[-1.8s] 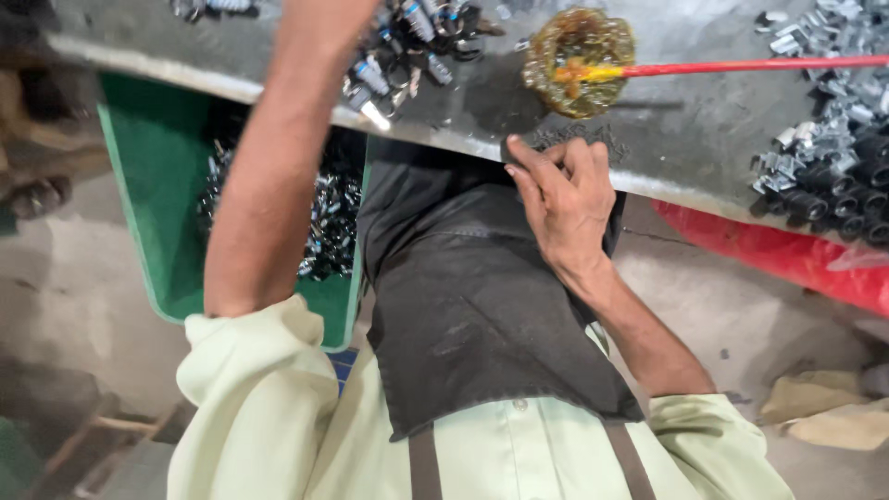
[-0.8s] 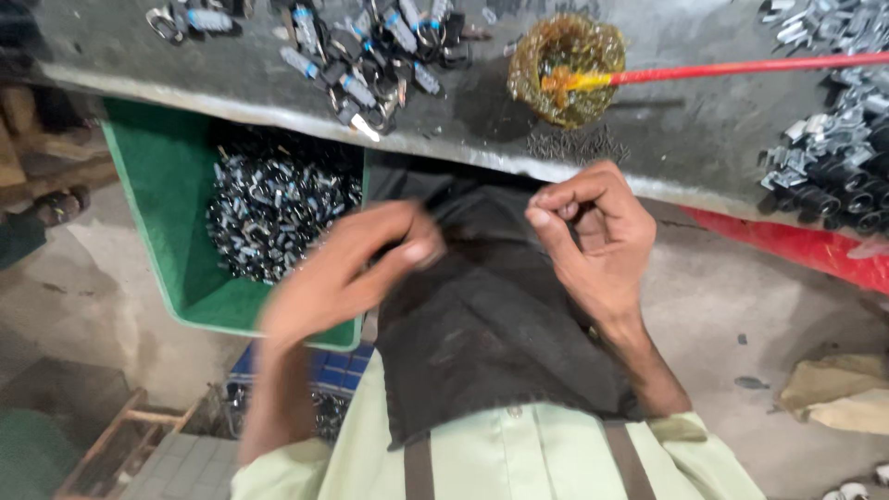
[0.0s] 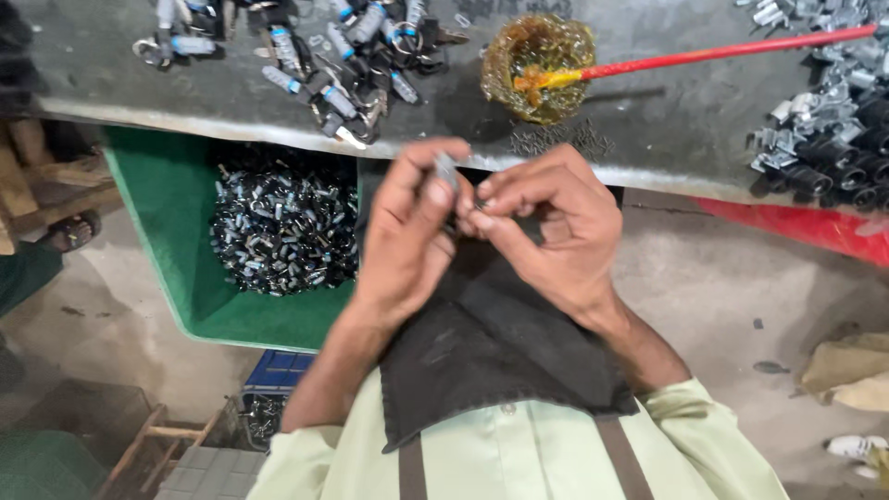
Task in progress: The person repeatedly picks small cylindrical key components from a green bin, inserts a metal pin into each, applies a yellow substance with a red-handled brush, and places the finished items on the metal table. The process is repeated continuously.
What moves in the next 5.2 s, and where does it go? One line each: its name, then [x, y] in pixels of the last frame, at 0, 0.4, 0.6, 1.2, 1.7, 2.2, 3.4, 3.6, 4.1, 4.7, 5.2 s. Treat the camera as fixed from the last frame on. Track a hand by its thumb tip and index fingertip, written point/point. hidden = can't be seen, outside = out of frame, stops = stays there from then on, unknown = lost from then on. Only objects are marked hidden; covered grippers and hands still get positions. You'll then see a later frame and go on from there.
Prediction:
red-handled brush: [702, 54] [702, 54] [702, 54] [702, 54] [702, 54] [702, 54] [702, 54] [702, 54] [702, 54] [692, 129] [676, 66]
grey lock cylinder with key: [446, 175] [476, 198] hidden hidden hidden hidden hidden hidden hidden hidden hidden
grey lock cylinder with key: hidden hidden hidden [293, 53] [395, 184] [478, 209] [485, 217] [489, 218] [475, 205] [493, 130] [378, 281]
left hand: [436, 180]/[453, 146] [462, 209]/[486, 179] [416, 261]/[411, 242] [314, 71]/[296, 53] [383, 182]/[418, 167] [463, 224]/[473, 199] [473, 226]/[491, 203] [476, 227]/[491, 202] [462, 228]/[471, 192] [460, 145]/[485, 131] [354, 280]/[366, 251]
right hand: [487, 214]/[503, 204] [491, 214]/[505, 209] [505, 223]/[522, 219] [516, 213]/[526, 205] [505, 213]/[526, 202] [490, 224]/[505, 213] [508, 224]/[524, 214] [510, 226]/[529, 216] [659, 115]/[645, 69] [716, 120]/[724, 109] [546, 184]/[546, 157]

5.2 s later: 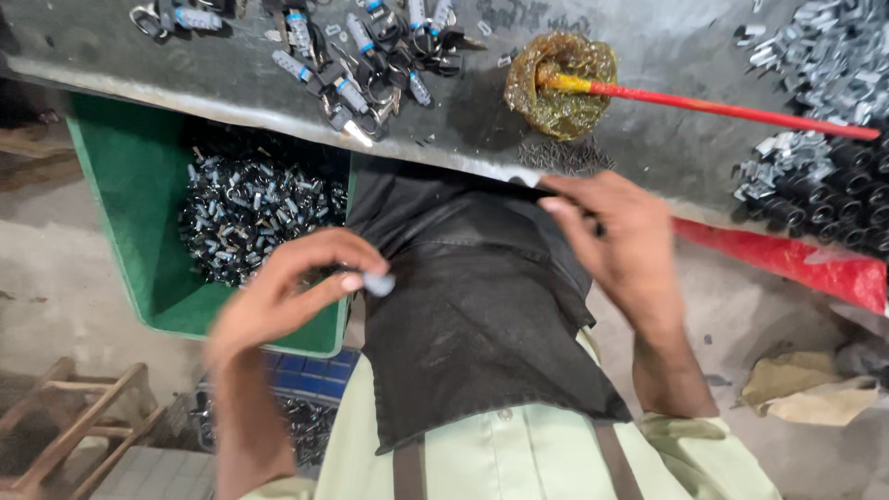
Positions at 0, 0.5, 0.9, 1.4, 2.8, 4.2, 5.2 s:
red-handled brush: [708, 108] [708, 108] [708, 108] [708, 108] [708, 108] [712, 153] [626, 115]
grey lock cylinder with key: [193, 18] [190, 21] [188, 24] [481, 149] [496, 203] [512, 114] hidden
right hand: [550, 199]/[551, 173] [500, 186]/[505, 138] [530, 163]/[535, 151] [534, 158]/[546, 150] [511, 217]/[521, 205] [747, 148]/[735, 149] [476, 198]/[475, 180]

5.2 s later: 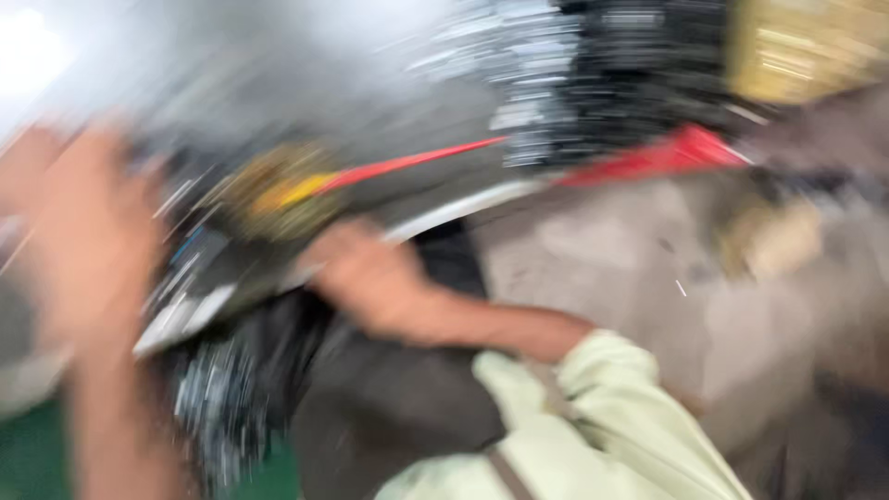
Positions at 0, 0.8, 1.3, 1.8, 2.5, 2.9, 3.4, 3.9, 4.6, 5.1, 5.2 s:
red-handled brush: [382, 168] [382, 168] [382, 168] [382, 168] [382, 168] [382, 168] [385, 105] [345, 101] [433, 106] [459, 139] [447, 132]
grey lock cylinder with key: hidden hidden hidden hidden [362, 317] [292, 271] [301, 285] [306, 289] [304, 232] [316, 228] [314, 231]

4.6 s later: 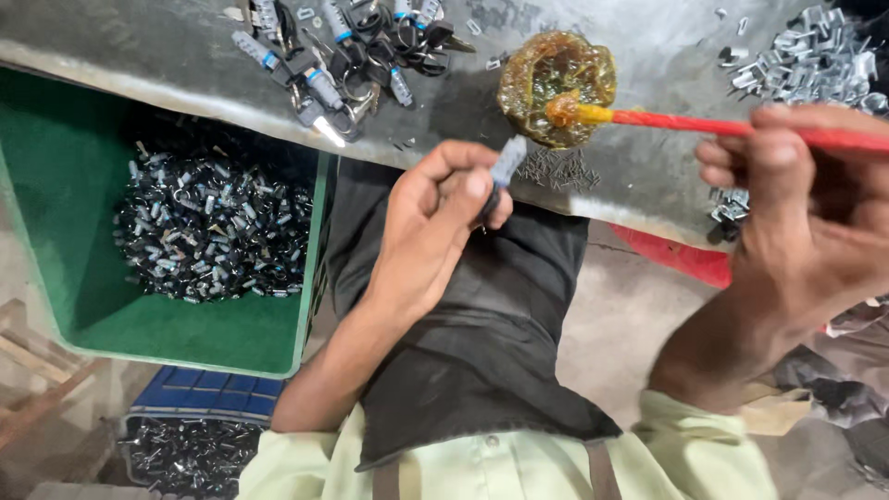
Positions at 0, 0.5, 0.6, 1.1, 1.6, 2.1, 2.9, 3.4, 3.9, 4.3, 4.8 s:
red-handled brush: [729, 128] [720, 178] [722, 164] [665, 103] stops
grey lock cylinder with key: [399, 86] [399, 86] [399, 86] [399, 86] [328, 38] [448, 215] [447, 189] [472, 163] [418, 209] [456, 229] [458, 236]
left hand: [478, 182]/[489, 169] [476, 181]/[495, 170] [474, 186]/[494, 174] [274, 235]/[267, 219] [369, 62]/[387, 57] [484, 224]/[479, 212] [480, 199]/[470, 195] [488, 165]/[467, 167] [439, 209]/[443, 182] [448, 233]/[460, 215] [434, 234]/[457, 232]
right hand: [775, 148]/[765, 141] [776, 179]/[756, 174] [765, 155]/[740, 149] [480, 201]/[489, 144] [489, 220]/[499, 209] [492, 233]/[503, 219] [488, 210]/[497, 195] [500, 185]/[509, 179] [504, 217]/[515, 213] [485, 249]/[503, 239] [474, 248]/[491, 238]

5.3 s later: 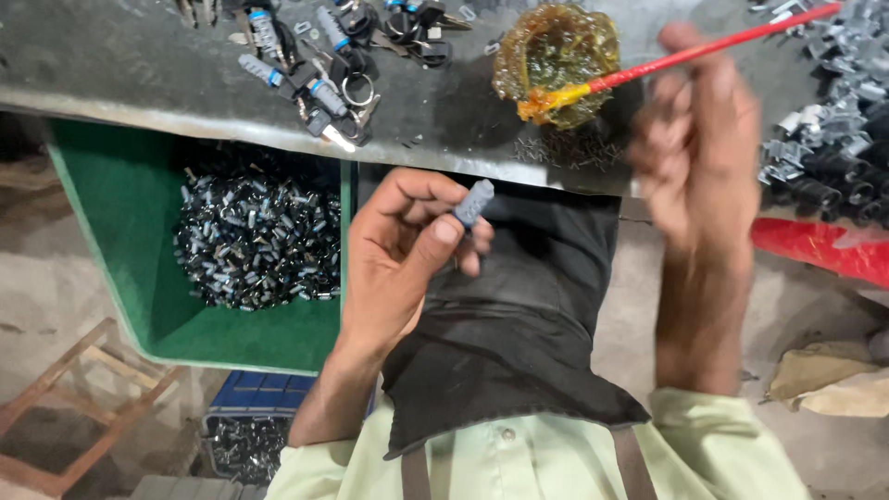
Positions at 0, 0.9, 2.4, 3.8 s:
grey lock cylinder with key: [471, 206] [394, 247] hidden hidden
left hand: [451, 235]/[456, 211] [378, 237]/[421, 203] outside [477, 250]/[499, 238]
right hand: [716, 71]/[689, 51] [585, 169]/[585, 133] [518, 124]/[527, 132] [502, 259]/[530, 235]

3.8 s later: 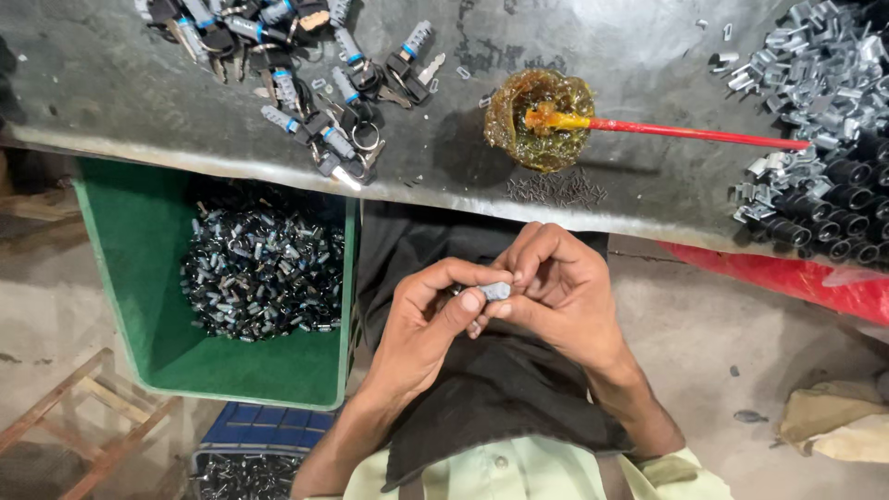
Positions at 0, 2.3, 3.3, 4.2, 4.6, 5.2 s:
grey lock cylinder with key: [414, 44] hidden [497, 156] [483, 234] [495, 244] [532, 186]
left hand: [474, 291]/[494, 280] [403, 68]/[380, 46] [494, 177]/[488, 167] [469, 250]/[481, 231] [477, 254]/[493, 242] [485, 223]/[493, 210]
right hand: [496, 300]/[523, 277] [496, 226]/[502, 186] [516, 198]/[522, 186] [495, 252]/[503, 240] [505, 258]/[520, 236] [607, 155]/[630, 144]

